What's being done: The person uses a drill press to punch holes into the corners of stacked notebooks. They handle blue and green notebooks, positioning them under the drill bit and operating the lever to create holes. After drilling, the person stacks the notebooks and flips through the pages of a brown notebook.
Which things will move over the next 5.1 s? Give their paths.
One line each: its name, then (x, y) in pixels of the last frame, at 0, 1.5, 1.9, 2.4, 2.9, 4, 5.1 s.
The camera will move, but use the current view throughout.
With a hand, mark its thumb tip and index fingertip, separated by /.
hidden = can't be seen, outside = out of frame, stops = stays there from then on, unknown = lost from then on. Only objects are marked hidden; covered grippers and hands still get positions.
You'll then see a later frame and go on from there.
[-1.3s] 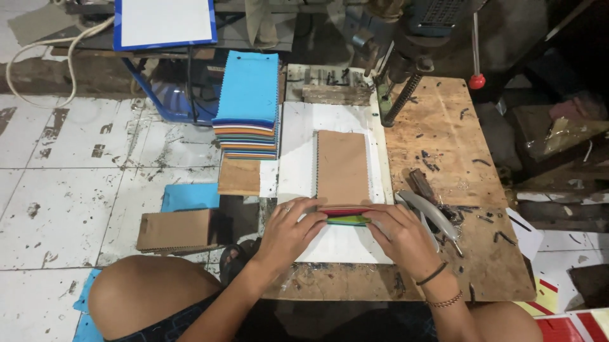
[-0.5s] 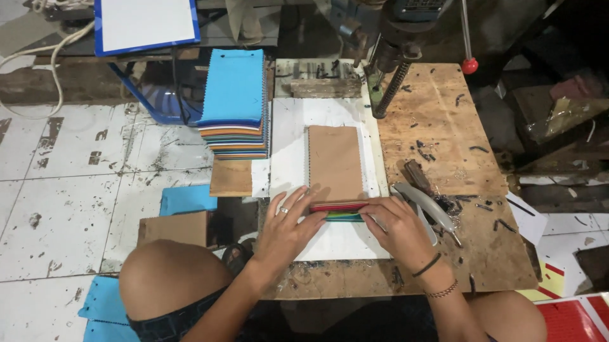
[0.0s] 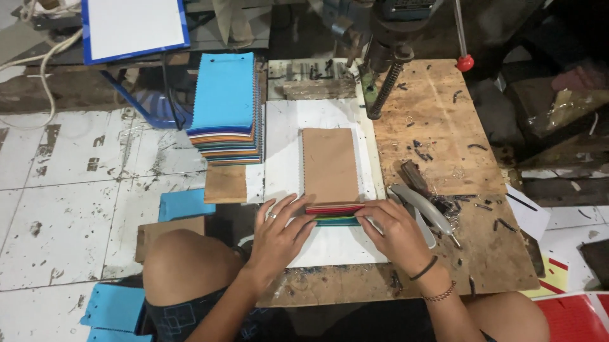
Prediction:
blue-topped fabric swatch stack: (186, 204) (186, 204) (186, 204) (186, 204) (201, 206) (209, 202) (207, 157)
left hand: (314, 223)/(312, 217) (305, 226)/(311, 217) (305, 219)/(307, 217) (186, 197)/(185, 186) (158, 212)/(158, 215) (167, 198)/(169, 198) outside
right hand: (361, 220)/(358, 214) (362, 228)/(358, 215) (361, 223)/(358, 214) (194, 231)/(190, 222) (184, 208)/(183, 202) (174, 195)/(159, 177) (178, 209)/(181, 170)

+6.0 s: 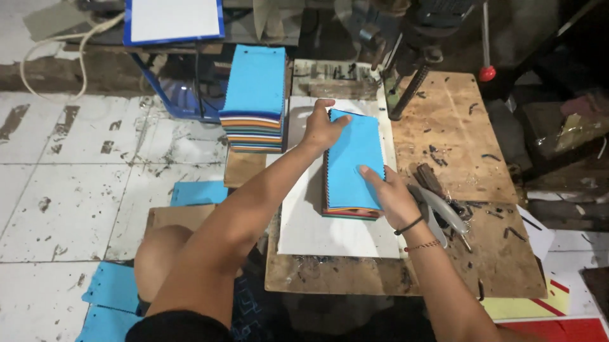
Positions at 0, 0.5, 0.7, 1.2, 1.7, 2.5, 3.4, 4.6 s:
left hand: (348, 114)/(330, 102) (331, 133)/(317, 113) (331, 134)/(315, 115) (331, 131)/(317, 118) (330, 130)/(321, 120) (326, 136)/(315, 125) (326, 140)/(309, 126) (322, 215)/(323, 199)
right hand: (366, 171)/(369, 171) (370, 181)/(377, 193) (370, 181)/(376, 196) (372, 183)/(378, 197) (369, 185)/(376, 195) (367, 182)/(378, 186) (373, 148)/(380, 136) (356, 213)/(353, 203)

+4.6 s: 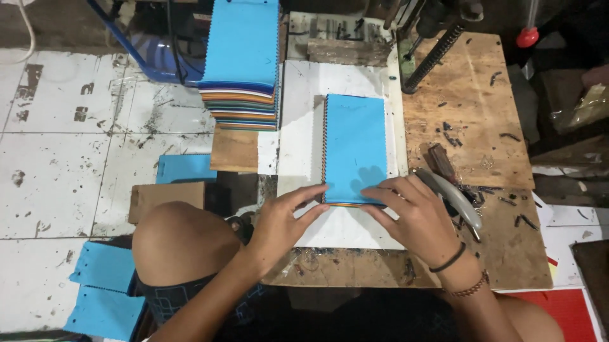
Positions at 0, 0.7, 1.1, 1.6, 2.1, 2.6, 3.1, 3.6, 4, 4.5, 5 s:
small black binder clip: (473, 196) (473, 196) (473, 196) (473, 196) (473, 196) (473, 196) (473, 196) (473, 196) (473, 196) (459, 223) (444, 251)
left hand: (326, 209)/(328, 189) (330, 213)/(333, 205) (331, 201)/(332, 198) (329, 210)/(334, 205) (335, 213)/(337, 203) (338, 212)/(337, 200) (321, 215)/(319, 201) (325, 207)/(328, 202) (340, 188)/(332, 207) (342, 191)/(329, 212) (342, 220)/(327, 203)
right hand: (365, 206)/(363, 195) (363, 199)/(363, 192) (363, 203)/(363, 193) (361, 203)/(362, 193) (360, 200)/(364, 192) (364, 131)/(374, 121) (350, 205)/(354, 189) (352, 189)/(361, 181) (368, 202)/(377, 194) (479, 202)/(482, 215) (455, 259)/(443, 251)

